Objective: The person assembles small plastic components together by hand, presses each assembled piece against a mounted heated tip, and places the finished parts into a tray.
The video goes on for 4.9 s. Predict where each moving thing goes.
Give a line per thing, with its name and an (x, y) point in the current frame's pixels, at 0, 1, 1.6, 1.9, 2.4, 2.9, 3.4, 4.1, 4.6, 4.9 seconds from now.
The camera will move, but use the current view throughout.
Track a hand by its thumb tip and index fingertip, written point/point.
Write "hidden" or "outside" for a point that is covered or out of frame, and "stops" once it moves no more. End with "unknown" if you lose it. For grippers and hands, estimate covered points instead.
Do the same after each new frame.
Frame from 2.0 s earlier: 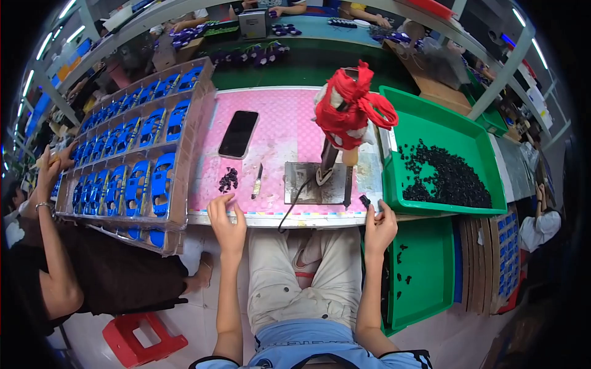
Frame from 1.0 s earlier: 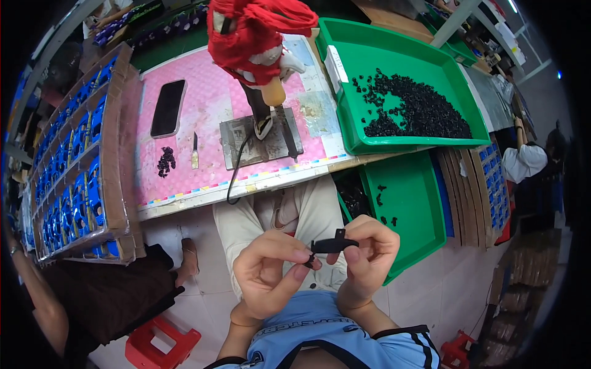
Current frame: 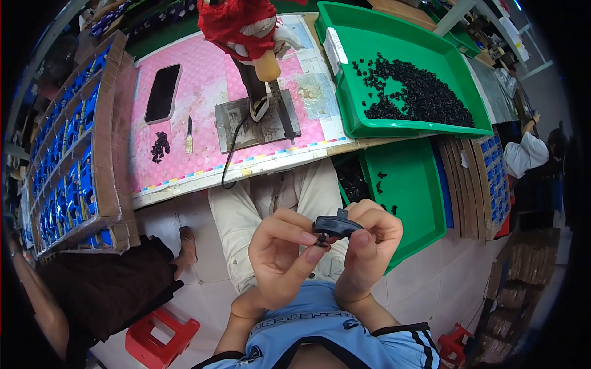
curved black plastic part: (337, 225) (358, 223) (351, 234) (338, 241) (341, 234) (368, 224) (365, 212) (319, 231) (314, 235) (303, 254)
tiny black plastic peg: (322, 241) (337, 247) (325, 252) (327, 254) (327, 239) (341, 240) hidden hidden hidden hidden
left hand: (318, 253)/(306, 238) (334, 261)/(322, 244) (322, 261)/(315, 245) (324, 263)/(317, 243) (321, 249)/(317, 233) (336, 249)/(330, 232) (355, 275)/(368, 263) outside outside outside
right hand: (343, 235)/(346, 232) (344, 240)/(356, 222) (333, 248)/(344, 231) (340, 257)/(342, 237) (352, 239)/(341, 231) (378, 231)/(357, 218) (373, 209)/(368, 221) (327, 223)/(327, 230) (324, 230)/(322, 237) (312, 249)/(307, 260)

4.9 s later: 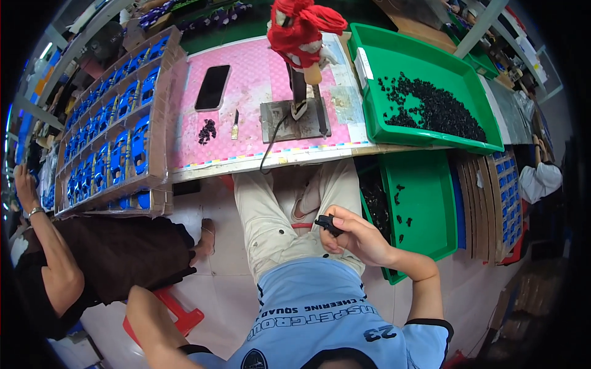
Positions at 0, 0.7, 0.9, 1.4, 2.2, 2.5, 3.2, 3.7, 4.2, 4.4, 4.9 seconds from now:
curved black plastic part: (328, 224) (346, 198) (368, 194) (359, 200) (360, 210) (356, 209) (356, 209) (350, 207) (356, 204) (355, 205) (354, 210)
tiny black plastic peg: hidden hidden (329, 209) (333, 210) (341, 211) (346, 213) (345, 212) (343, 209) (331, 204) (338, 206) (345, 212)
left hand: outside (324, 220)/(330, 209) (324, 212)/(322, 210) (343, 216)/(334, 202) (335, 216)/(333, 202) (343, 219)/(340, 207) (342, 216)/(337, 207) (340, 215)/(332, 204) (331, 211)/(323, 201) (336, 216)/(330, 203) (339, 223)/(341, 214)
right hand: (336, 219)/(330, 230) (359, 193)/(335, 200) (383, 194)/(364, 192) (372, 198)/(356, 198) (369, 203)/(360, 206) (367, 205)/(356, 209) (362, 210)/(356, 208) (351, 210)/(348, 207) (361, 203)/(354, 202) (359, 205)/(353, 204) (358, 209)/(352, 210)

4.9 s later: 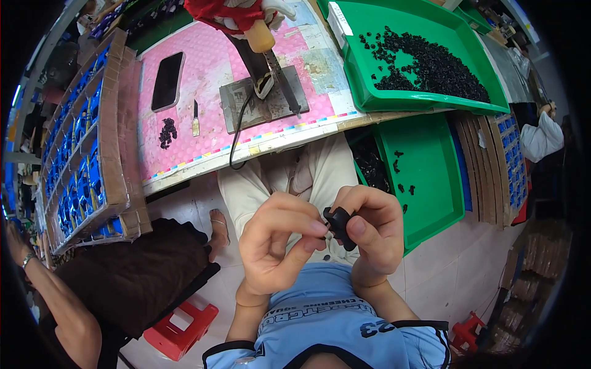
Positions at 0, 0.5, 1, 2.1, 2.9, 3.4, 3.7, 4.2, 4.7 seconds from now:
curved black plastic part: (340, 226) (338, 227) (334, 227) (312, 168) (303, 132) (303, 126) stops
left hand: (321, 245)/(320, 237) (320, 245)/(310, 227) (321, 237)/(309, 222) (300, 178)/(293, 171) (289, 149)/(297, 137) (287, 145)/(297, 130) stops
right hand: (345, 225)/(338, 224) (343, 231)/(339, 226) (333, 232)/(337, 223) (322, 182)/(321, 174) (321, 140)/(319, 132) (322, 133)/(318, 125) stops

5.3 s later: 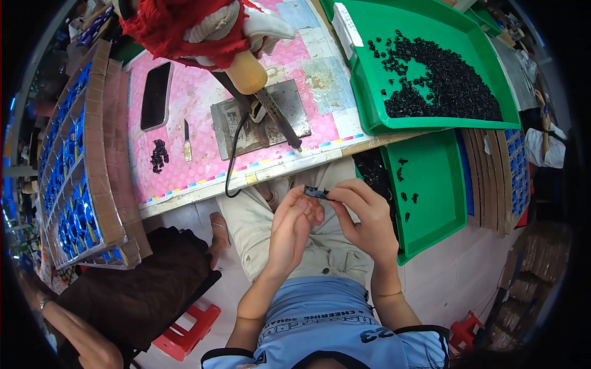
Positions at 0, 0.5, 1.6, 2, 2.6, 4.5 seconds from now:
curved black plastic part: (317, 193) (339, 241) (413, 202) stops
left hand: (302, 199)/(311, 186) (314, 221)/(323, 214) (350, 244)/(357, 241) (343, 246)/(349, 244) (216, 195)/(216, 192) (335, 272)/(329, 265)
right hand: (337, 202)/(334, 195) (348, 228)/(350, 223) (410, 193)/(406, 196) (398, 187)/(398, 187) (381, 207)/(390, 205) (351, 259)/(354, 247)

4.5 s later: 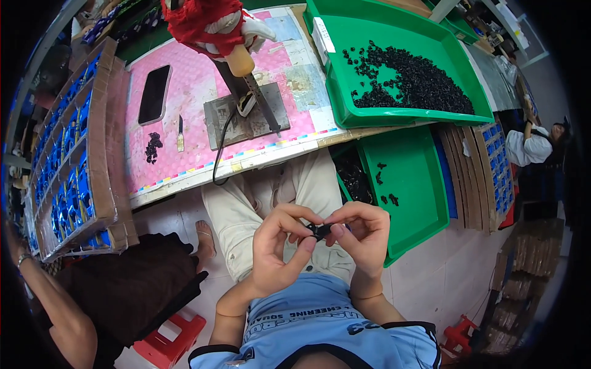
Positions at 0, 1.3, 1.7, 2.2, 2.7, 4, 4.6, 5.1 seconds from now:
curved black plastic part: (323, 231) (311, 225) (319, 233) (352, 219) (344, 219) (330, 230) (321, 223) (314, 213)
tiny black plastic peg: (312, 230) (303, 214) (316, 221) (295, 222) (301, 233) (315, 237) (309, 227) (303, 224)
left hand: (313, 241)/(308, 232) (297, 216)/(297, 215) (311, 223)/(310, 217) (285, 224)/(291, 222) (297, 243)/(290, 230) (311, 244)/(307, 232) (307, 230)/(301, 224) (302, 229)/(290, 220)
right hand: (329, 229)/(330, 216) (316, 224)/(317, 202) (325, 235)/(334, 227) (354, 222)/(363, 220) (346, 224)/(359, 207) (325, 244)/(346, 234) (317, 239)/(337, 233) (324, 224)/(325, 204)

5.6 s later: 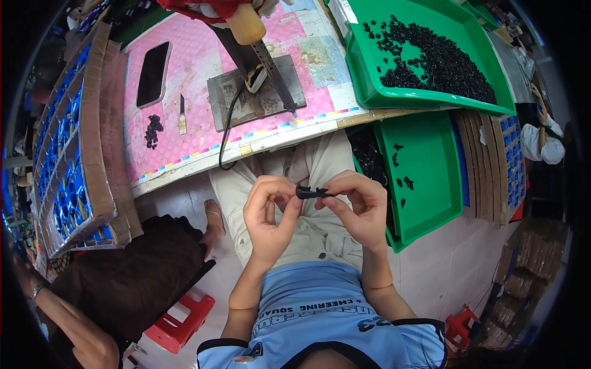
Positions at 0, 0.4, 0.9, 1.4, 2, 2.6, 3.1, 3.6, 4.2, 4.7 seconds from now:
curved black plastic part: (311, 193) (297, 156) (298, 131) (298, 123) (299, 122) (302, 130) (316, 175) (407, 169) (403, 184) (403, 184)
left hand: (301, 199)/(292, 191) (286, 161)/(287, 157) (293, 150)/(292, 135) (294, 146)/(294, 128) (296, 146)/(298, 125) (297, 152)/(299, 133) (305, 184)/(310, 168) (325, 205)/(334, 199) (208, 177)/(213, 175) (156, 153)/(149, 148)
right hand: (325, 201)/(327, 192) (310, 162)/(310, 156) (314, 139)/(315, 135) (317, 132)/(317, 127) (320, 128)/(320, 123) (321, 137)/(321, 132) (332, 182)/(334, 176) (408, 172)/(407, 173) (373, 179)/(376, 175) (359, 169)/(365, 158)

